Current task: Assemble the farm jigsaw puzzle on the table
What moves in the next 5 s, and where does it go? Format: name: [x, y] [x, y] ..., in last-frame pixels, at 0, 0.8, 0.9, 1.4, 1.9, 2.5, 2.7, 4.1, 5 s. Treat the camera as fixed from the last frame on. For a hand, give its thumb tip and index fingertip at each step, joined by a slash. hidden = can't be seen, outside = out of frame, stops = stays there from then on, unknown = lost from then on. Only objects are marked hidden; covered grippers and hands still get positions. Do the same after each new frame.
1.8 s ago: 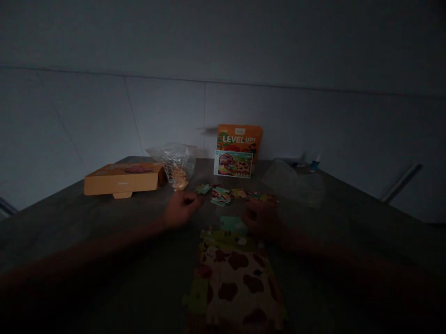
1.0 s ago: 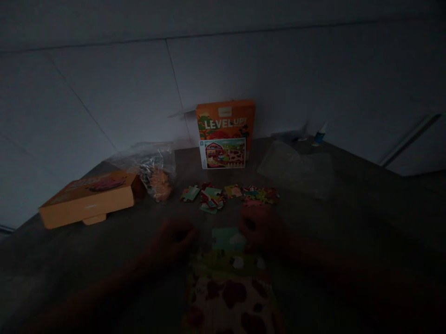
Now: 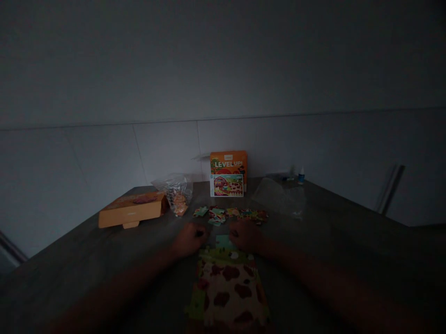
light blue sky puzzle piece: [201, 212] [202, 212] [201, 212] [201, 212] [204, 215] [219, 236] [215, 241] [209, 232] [204, 242]
left hand: [208, 234]/[198, 241] [199, 219]/[198, 216] [200, 220]/[197, 218] [201, 218]/[196, 211] [201, 224]/[201, 205] [214, 246]/[218, 234] [215, 246]/[211, 238] [207, 227]/[208, 224] [201, 232]/[205, 235]
right hand: [233, 236]/[236, 240] [231, 234]/[236, 239] [231, 233]/[237, 239] [230, 234]/[237, 237] [221, 228]/[226, 237] [218, 239]/[217, 238] [218, 245]/[214, 243] [220, 228]/[221, 236] [218, 240]/[209, 233]

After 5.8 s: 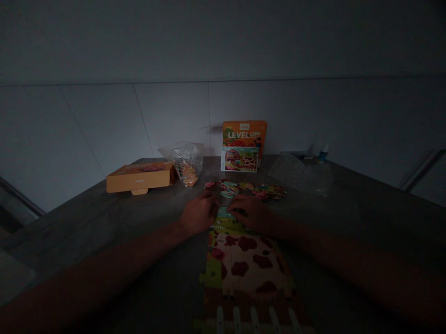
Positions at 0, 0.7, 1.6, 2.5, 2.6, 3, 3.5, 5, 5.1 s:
sky and barn roof puzzle piece: [229, 186] [229, 186] [229, 186] [229, 186] [229, 186] [227, 187] [222, 202] [206, 193] [207, 193]
left hand: [215, 207]/[220, 207] [214, 218]/[227, 220] [212, 211]/[218, 213] [223, 194]/[224, 180] unknown
right hand: [233, 212]/[228, 214] [237, 214]/[230, 215] [243, 205]/[238, 207] [239, 200]/[234, 190] [239, 200]/[233, 190] [242, 199]/[236, 192] [234, 213]/[224, 192] [226, 285]/[203, 259] [226, 280]/[204, 255]

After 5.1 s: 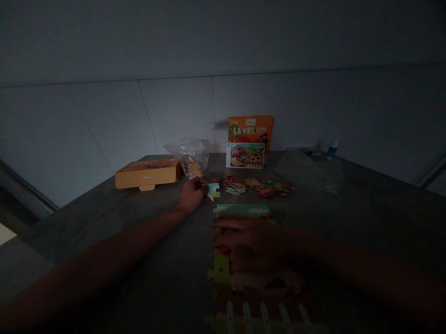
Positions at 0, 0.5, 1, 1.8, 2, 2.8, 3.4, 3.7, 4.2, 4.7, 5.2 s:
assembled cow puzzle section: [256, 257] [273, 250] [271, 250] [271, 255] stops
light blue sky puzzle piece: [224, 210] [231, 206] [232, 205] [234, 208] stops
sky and barn roof puzzle piece: [213, 190] [214, 196] [217, 201] [218, 207] stops
left hand: [206, 188]/[207, 186] [209, 190]/[209, 191] [213, 192]/[212, 195] [221, 214]/[227, 206] [221, 214]/[227, 209] [224, 214]/[226, 210] stops
right hand: [234, 275]/[212, 251] [239, 242]/[234, 243] [236, 227]/[233, 204] [237, 224]/[237, 206] [236, 223]/[237, 205] [235, 223]/[237, 207] [235, 224]/[236, 206] [236, 223]/[229, 207] [236, 224]/[230, 213] [236, 224]/[234, 215] [236, 222]/[235, 211]

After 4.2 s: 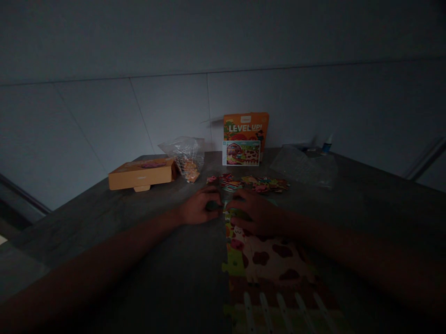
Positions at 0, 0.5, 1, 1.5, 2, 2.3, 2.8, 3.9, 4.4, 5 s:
left hand: [221, 211]/[221, 210] [220, 212]/[220, 209] [221, 212]/[220, 209] [219, 212]/[221, 209] [220, 212]/[221, 208] [219, 212]/[221, 208] [220, 211]/[222, 208] [210, 192]/[212, 188] [226, 190]/[228, 184] [209, 181]/[210, 180]
right hand: [232, 221]/[227, 211] [232, 221]/[230, 213] [232, 220]/[232, 208] [233, 219]/[232, 209] [232, 219]/[232, 209] [233, 220]/[232, 210] [233, 220]/[231, 209] [247, 189]/[246, 186] [246, 192]/[242, 185] [246, 193]/[243, 187]

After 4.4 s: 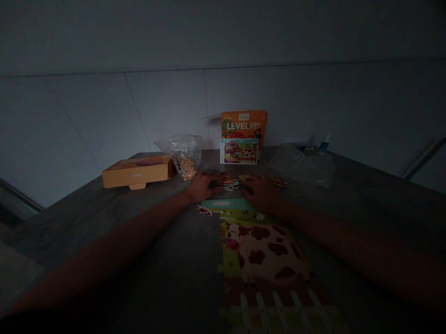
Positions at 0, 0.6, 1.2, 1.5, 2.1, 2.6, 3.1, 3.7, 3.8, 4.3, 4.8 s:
red barn puzzle piece: [211, 179] [212, 179] [213, 180] [220, 179] [230, 188] [229, 192] stops
left hand: [223, 189]/[226, 183] [207, 180]/[207, 178] [218, 185]/[208, 182] [213, 181]/[217, 177] [224, 186]/[230, 178] [229, 185]/[226, 192] [229, 191]/[220, 199] [227, 201]/[230, 199] [227, 201]/[231, 199] [224, 194]/[228, 198] [223, 194]/[227, 198]
right hand: [244, 191]/[240, 183] [244, 192]/[241, 186] [244, 192]/[241, 187] [244, 192]/[239, 182] [236, 193]/[234, 195] [235, 197]/[231, 179] [236, 200]/[233, 189] [236, 200]/[236, 192] stops

